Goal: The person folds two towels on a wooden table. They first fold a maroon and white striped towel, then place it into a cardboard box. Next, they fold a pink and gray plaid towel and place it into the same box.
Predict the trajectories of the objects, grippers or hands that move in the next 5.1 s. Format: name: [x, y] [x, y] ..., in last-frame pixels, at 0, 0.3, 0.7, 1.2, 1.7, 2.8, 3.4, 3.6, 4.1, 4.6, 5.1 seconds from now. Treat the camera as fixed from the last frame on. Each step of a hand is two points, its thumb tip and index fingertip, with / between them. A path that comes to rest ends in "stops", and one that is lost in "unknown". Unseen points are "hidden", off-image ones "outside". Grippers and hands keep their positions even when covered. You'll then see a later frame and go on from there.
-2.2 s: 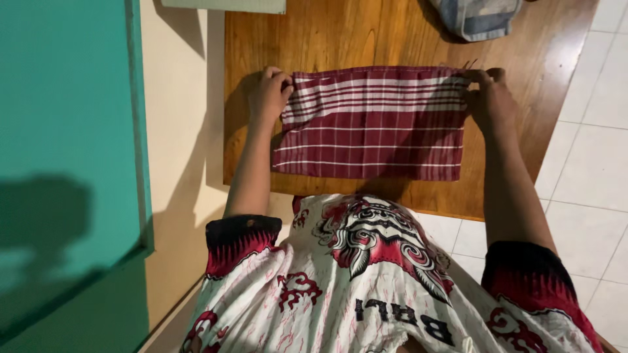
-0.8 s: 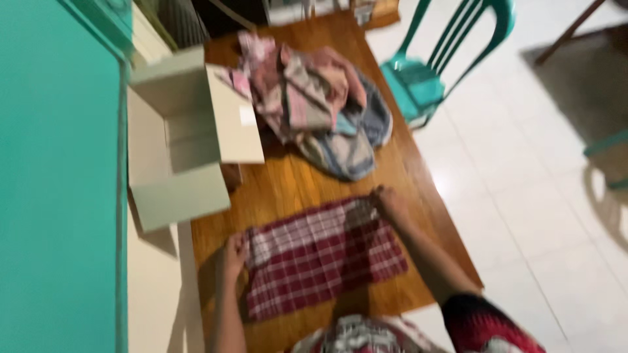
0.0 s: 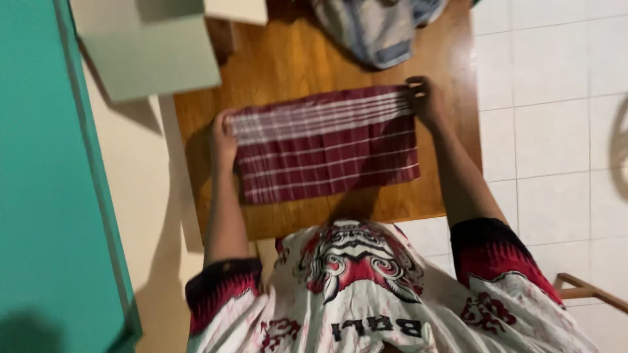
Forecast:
maroon and white striped towel: [326, 144] [331, 144] [335, 142] [327, 134] [324, 137] [320, 125] [319, 131] stops
left hand: [227, 117]/[232, 112] [230, 114]/[230, 108] [232, 117]/[231, 112] [249, 187]/[233, 182] [242, 186]/[234, 184] [231, 157]/[235, 150] [228, 149]/[231, 144] [227, 149]/[228, 144] [244, 150]/[237, 143] [251, 184]/[248, 168] [237, 167]/[239, 159]
right hand: [411, 93]/[409, 83] [413, 91]/[415, 83] [420, 87]/[422, 80] [401, 149]/[401, 145] [397, 163]/[400, 153] [409, 112]/[407, 110] [406, 116]/[405, 115] [404, 114]/[403, 112] [394, 118]/[400, 107] [398, 156]/[396, 137] [410, 140]/[410, 136]

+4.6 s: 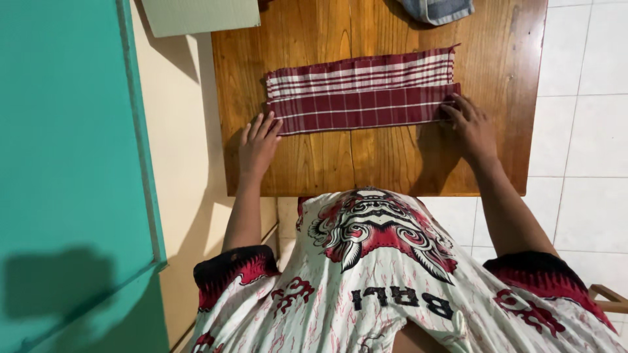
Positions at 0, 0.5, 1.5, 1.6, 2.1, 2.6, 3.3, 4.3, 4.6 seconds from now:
maroon and white striped towel: [362, 93] [365, 87] [362, 93] [361, 93] [366, 96] [371, 91] [356, 92] [367, 85] outside
left hand: [282, 137]/[281, 119] [270, 116]/[273, 109] [267, 90]/[259, 80] [281, 91]/[272, 80] [303, 121]/[299, 102] [323, 122]/[312, 113] [345, 122]/[343, 104] [373, 46]/[365, 29] [368, 46]/[364, 36]
right hand: [443, 125]/[444, 104] [460, 108]/[461, 103] [456, 66]/[466, 58] [441, 71]/[468, 54] [419, 114]/[426, 89] [394, 102]/[386, 80] [383, 123]/[389, 108] [385, 44]/[388, 27] [402, 30]/[406, 13]

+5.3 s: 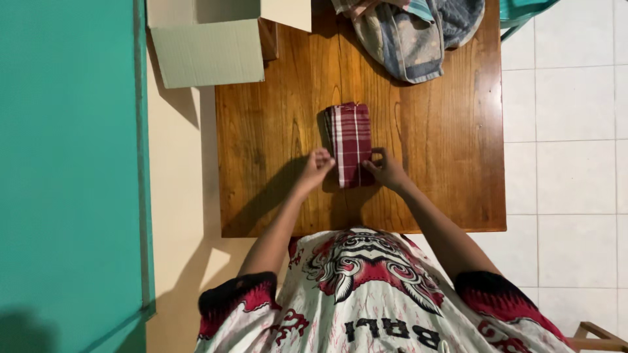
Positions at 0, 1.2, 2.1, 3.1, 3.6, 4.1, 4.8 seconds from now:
maroon and white striped towel: [351, 144] [339, 144] [350, 129] stops
left hand: [336, 160]/[326, 150] [327, 183]/[330, 168] [335, 171]/[340, 157] [378, 140]/[372, 133] [310, 146]/[308, 141] [331, 152]/[336, 151] [339, 165]/[344, 164]
right hand: [365, 162]/[373, 149] [357, 162]/[363, 142] [433, 127]/[506, 100] [378, 121]/[378, 107] [432, 133]/[458, 99] [424, 138]/[463, 102] [411, 144]/[460, 107]

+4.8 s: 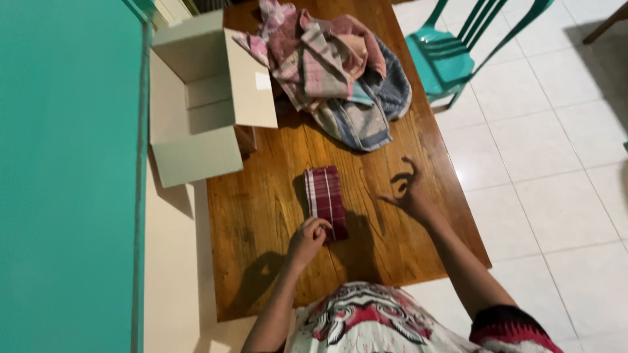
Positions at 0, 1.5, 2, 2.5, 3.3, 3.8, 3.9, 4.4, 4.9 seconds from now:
maroon and white striped towel: [326, 203] [328, 192] [327, 192] [330, 188] [326, 213] [330, 209] [331, 210] [343, 220] [349, 221]
left hand: [323, 232]/[327, 230] [327, 237]/[329, 223] [331, 222]/[325, 207] [330, 207]/[314, 197] [322, 216]/[314, 206] [326, 232]/[336, 212] [331, 233]/[331, 217] [338, 225]/[336, 208] [344, 219]/[339, 213]
right hand: [380, 200]/[408, 161] [355, 224]/[345, 211] [348, 213]/[343, 201] [338, 189]/[340, 184] [357, 228]/[355, 218] [344, 219]/[357, 206] [342, 221]/[348, 201] [343, 229]/[348, 195] [357, 219]/[359, 215]

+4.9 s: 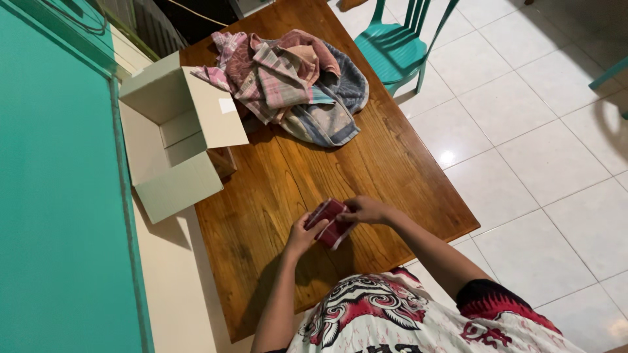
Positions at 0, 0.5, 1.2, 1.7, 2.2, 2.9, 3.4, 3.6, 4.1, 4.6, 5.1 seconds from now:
maroon and white striped towel: [331, 223] [326, 214] [320, 223] [317, 212] [315, 179] [291, 211] [277, 211] [277, 211] [277, 211] [286, 206] [315, 220]
left hand: [326, 221]/[323, 216] [317, 216]/[316, 211] [315, 220]/[311, 205] [320, 232]/[310, 205] [311, 200]/[290, 190] [289, 228]/[289, 214] [325, 229]/[323, 220] [311, 222]/[310, 216] [314, 212]/[322, 209] [311, 220]/[286, 206] [313, 223]/[303, 210]
right hand: [338, 218]/[341, 214] [332, 212]/[333, 207] [333, 229]/[340, 218] [334, 222]/[331, 212] [343, 191]/[338, 175] [342, 224]/[336, 220] [324, 231]/[315, 209] [337, 223]/[333, 195] [354, 174]/[332, 180] [334, 203]/[329, 193] [332, 222]/[333, 210]

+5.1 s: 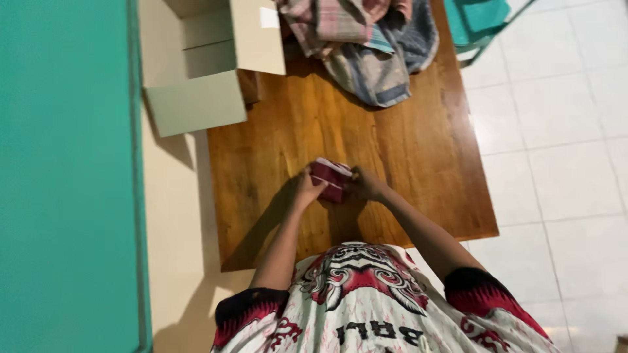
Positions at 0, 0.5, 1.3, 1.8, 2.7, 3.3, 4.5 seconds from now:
maroon and white striped towel: [331, 179] [337, 191] [244, 157] [238, 70] [219, 49] stops
blue and gray towel: [379, 69] [379, 69] [379, 69] [379, 69] [379, 69] [379, 69] [416, 81]
left hand: [327, 181]/[320, 166] [331, 190]/[324, 177] [242, 163]/[232, 151] [235, 69]/[238, 70] [224, 43]/[228, 54] [347, 220]/[352, 216] [338, 229]/[341, 226]
right hand: [347, 186]/[350, 174] [342, 191]/[337, 182] [339, 192]/[336, 186] [340, 184]/[342, 197] [335, 185]/[344, 198] [358, 185]/[355, 191] [392, 127]/[392, 123]

